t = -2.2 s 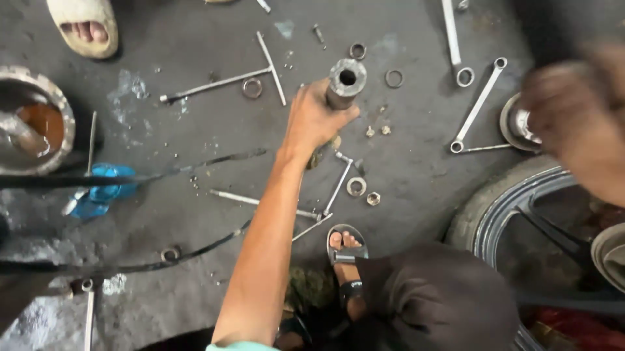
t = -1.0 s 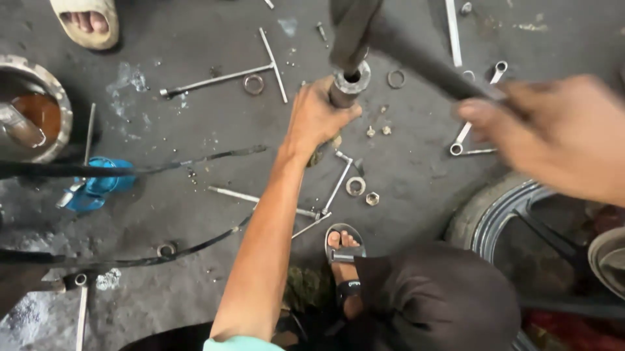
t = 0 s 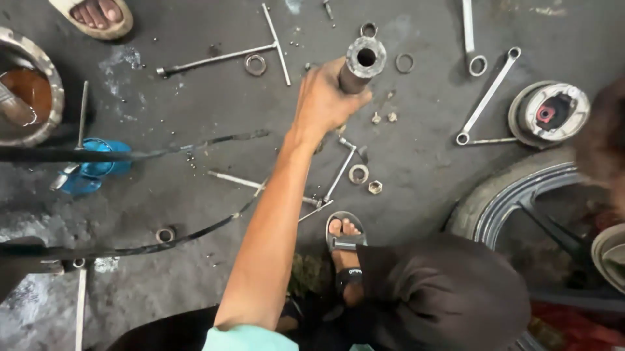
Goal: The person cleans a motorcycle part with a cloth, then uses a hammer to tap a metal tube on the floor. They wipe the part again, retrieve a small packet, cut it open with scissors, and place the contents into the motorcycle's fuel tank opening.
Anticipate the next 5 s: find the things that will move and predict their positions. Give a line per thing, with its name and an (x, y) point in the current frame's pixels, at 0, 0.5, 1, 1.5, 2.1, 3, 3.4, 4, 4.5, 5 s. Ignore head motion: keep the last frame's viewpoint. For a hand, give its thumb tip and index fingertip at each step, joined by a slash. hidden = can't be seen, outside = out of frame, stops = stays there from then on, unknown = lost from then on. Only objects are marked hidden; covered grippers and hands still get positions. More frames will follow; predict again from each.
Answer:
hammer with dark handle: (518, 38) (568, 34) (434, 95) (425, 52) (518, 24) outside (537, 19) (434, 89) (403, 72) (425, 51)
long steel tube: (357, 74) (351, 75) (348, 82) (350, 79) (347, 82) (347, 80) (342, 77) (342, 84) (340, 83) (344, 76)
left hand: (366, 96)/(356, 75) (366, 96)/(354, 74) (364, 98)/(352, 78) (363, 98)/(351, 80) (360, 100)/(349, 81) (359, 102)/(346, 83) (355, 101)/(344, 84) (355, 102)/(344, 81) (356, 104)/(344, 82) (357, 99)/(344, 84)
right hand: (482, 126)/(497, 138) (449, 123)/(473, 142) (479, 116)/(495, 134) (470, 101)/(503, 139) (470, 114)/(489, 136) (566, 38)/(531, 90) (442, 111)/(469, 132) (481, 107)/(498, 138) (433, 115)/(471, 141) (479, 99)/(498, 126)

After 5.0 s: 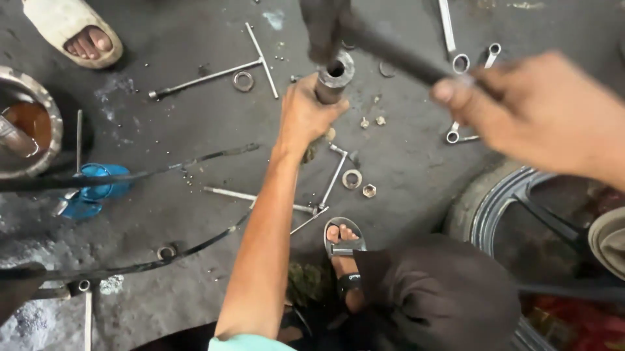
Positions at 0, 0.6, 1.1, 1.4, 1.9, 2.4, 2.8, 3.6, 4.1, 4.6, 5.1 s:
hammer with dark handle: (400, 57) (575, 42) (520, 33) (417, 9) (501, 34) (509, 50) (461, 41) (414, 40) (411, 157) (420, 165) (420, 165)
long steel tube: (331, 85) (333, 91) (327, 99) (326, 96) (324, 95) (329, 96) (326, 101) (318, 113) (335, 161) (276, 245) (262, 252)
dark olive rag: (307, 282) (307, 282) (307, 282) (307, 282) (307, 282) (307, 282) (307, 282) (307, 282) (307, 282) (313, 252) (304, 210)
yellow-green patterned rag: (311, 152) (311, 158) (310, 162) (308, 161) (305, 160) (307, 157) (305, 159) (304, 165) (216, 227) hidden hidden
left hand: (346, 106)/(332, 92) (346, 108)/(334, 93) (345, 113)/(333, 101) (345, 113)/(333, 93) (342, 112)/(330, 96) (343, 112)/(330, 99) (345, 114)/(334, 96) (345, 100)/(327, 85) (360, 176)/(334, 135) (298, 226)/(276, 211) (290, 244)/(278, 224)
right hand: (454, 97)/(478, 121) (450, 120)/(472, 136) (431, 129)/(446, 127) (440, 84)/(470, 105) (432, 120)/(468, 132) (484, 147)/(482, 151) (437, 99)/(453, 114) (424, 77)/(444, 106) (354, 201)/(366, 182) (319, 243)/(309, 234) (399, 88)/(406, 86)

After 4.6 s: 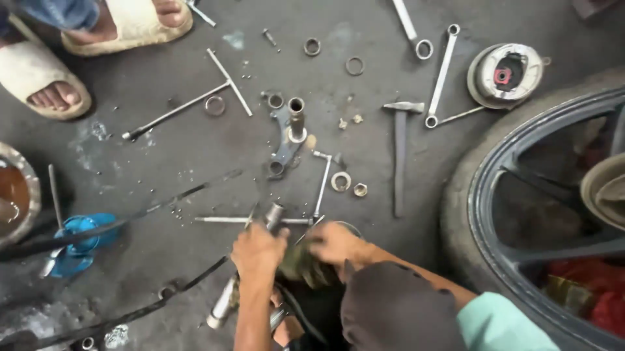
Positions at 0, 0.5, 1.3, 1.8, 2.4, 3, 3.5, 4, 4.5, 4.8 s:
long steel tube: (246, 265) (230, 298) stops
thin dark metal ring: (354, 65) (354, 65) (319, 151) (294, 182) (299, 181) (304, 181) (266, 201) (274, 192) (284, 212) (278, 217)
dark olive rag: (308, 263) (290, 225) (283, 188) (279, 184) (290, 180) (325, 250) (325, 253) (292, 193) (298, 208) (287, 194)
yellow-green patterned rag: hidden hidden (282, 248) (298, 220) (305, 221) (281, 242) (262, 259) (291, 257) (307, 251) (292, 265)
left hand: (291, 239)/(267, 228) (288, 258)/(273, 241) (283, 206)/(276, 189) (279, 180)/(277, 180) (298, 184)/(299, 171) (318, 243)/(290, 202) (266, 213)/(263, 212) (278, 207)/(281, 207) (287, 219)/(288, 223) (276, 220)/(275, 223)
right hand: (317, 252)/(306, 245) (366, 82)/(373, 79) (331, 154)/(327, 148) (305, 183)/(300, 179) (315, 180)/(309, 176) (320, 172)/(314, 163) (317, 235)/(304, 223) (315, 196)/(308, 186) (298, 180)/(299, 188) (313, 178)/(302, 185)

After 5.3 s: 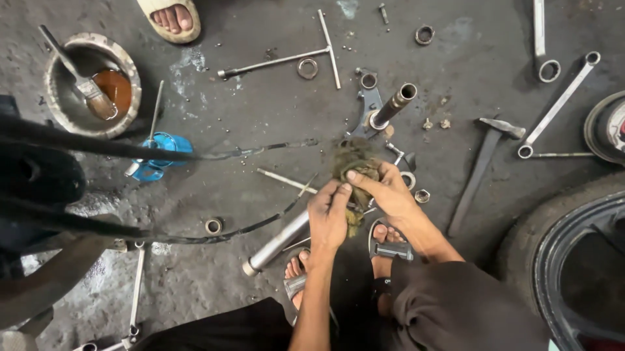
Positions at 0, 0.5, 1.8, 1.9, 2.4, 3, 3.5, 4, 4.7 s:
thin dark metal ring: (349, 185) (341, 183) hidden hidden hidden (363, 189) hidden hidden (351, 178)
dark olive rag: (354, 168) (366, 175) (354, 164) (353, 167) (358, 178) (382, 171) (380, 191) (379, 182) (398, 183)
yellow-green patterned rag: (353, 220) (344, 224) (315, 237) (318, 232) (320, 240) (355, 231) (355, 231) (354, 230) (350, 222)
left hand: (348, 189)/(349, 192) (329, 186)/(336, 185) (358, 194)/(358, 188) (363, 196)/(360, 186) (360, 197)/(357, 187) (353, 189)/(354, 184) (353, 190)/(356, 188) (348, 178)/(355, 177) (344, 182)/(338, 169)
right hand: (350, 178)/(346, 173) (369, 190)/(364, 172) (361, 168)/(354, 149) (363, 165)/(353, 150) (368, 177)/(365, 168) (391, 173)/(380, 169) (371, 180)/(367, 174) (376, 192)/(370, 164) (404, 179)/(397, 165)

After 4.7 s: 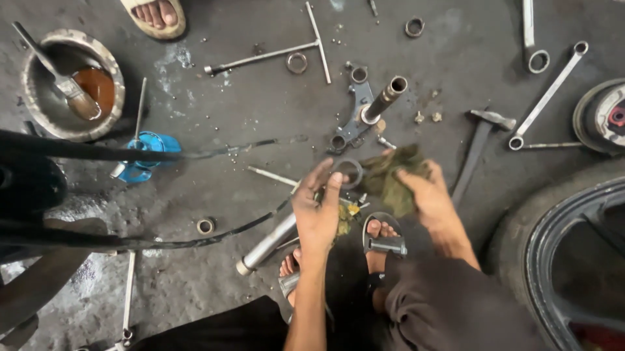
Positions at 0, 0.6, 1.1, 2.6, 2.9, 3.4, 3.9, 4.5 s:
steering stem with grey fork clamp: (371, 113) (371, 113) (371, 113) (371, 113) (371, 113) (371, 113) (362, 128) (365, 140)
thin dark metal ring: (347, 174) (352, 178) (356, 182) hidden hidden hidden hidden hidden
dark olive rag: (393, 177) (367, 167) (396, 175) (348, 242) stops
yellow-green patterned rag: (346, 216) (355, 217) (363, 217) (314, 124) (349, 166) (334, 165) (328, 162) (320, 178)
left hand: (340, 177)/(334, 165) (357, 192)/(354, 177) (354, 179)/(349, 171) (390, 120)/(399, 95) (358, 114)/(348, 98) (345, 119)/(338, 114) (346, 132)/(337, 133) (358, 136)/(338, 142)
right hand: (398, 174)/(391, 160) (364, 172)/(361, 166) (404, 162)/(393, 163) (436, 111)/(420, 112) (410, 100)/(391, 104) (374, 119)/(375, 120) (363, 133)/(365, 137) (363, 149)/(363, 149)

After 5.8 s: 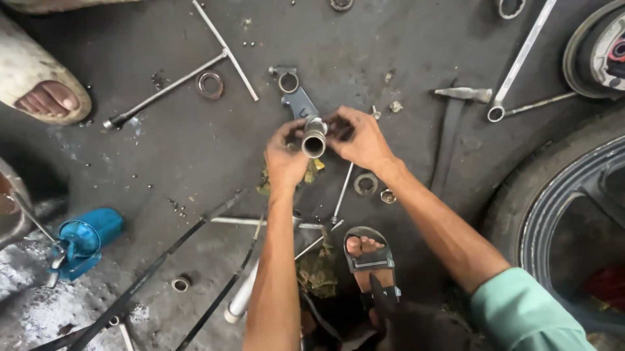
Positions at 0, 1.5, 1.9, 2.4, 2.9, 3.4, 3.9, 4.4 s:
steering stem with grey fork clamp: (312, 130) (320, 125) (324, 133) (329, 132) (328, 135) (304, 166) (331, 182) hidden
yellow-green patterned rag: (308, 172) (316, 163) (321, 197) (289, 196) (351, 192) (290, 136) (451, 34) hidden
left hand: (317, 138)/(304, 122) (302, 130)/(298, 131) (310, 151)/(292, 135) (329, 150)/(314, 122) (338, 191)/(334, 185) (298, 233)/(284, 212) (326, 204)/(292, 190) unknown
right hand: (327, 141)/(327, 123) (327, 144)/(318, 114) (330, 145)/(328, 114) (338, 140)/(333, 108) (360, 181)/(357, 163) (274, 117)/(300, 103) outside unknown

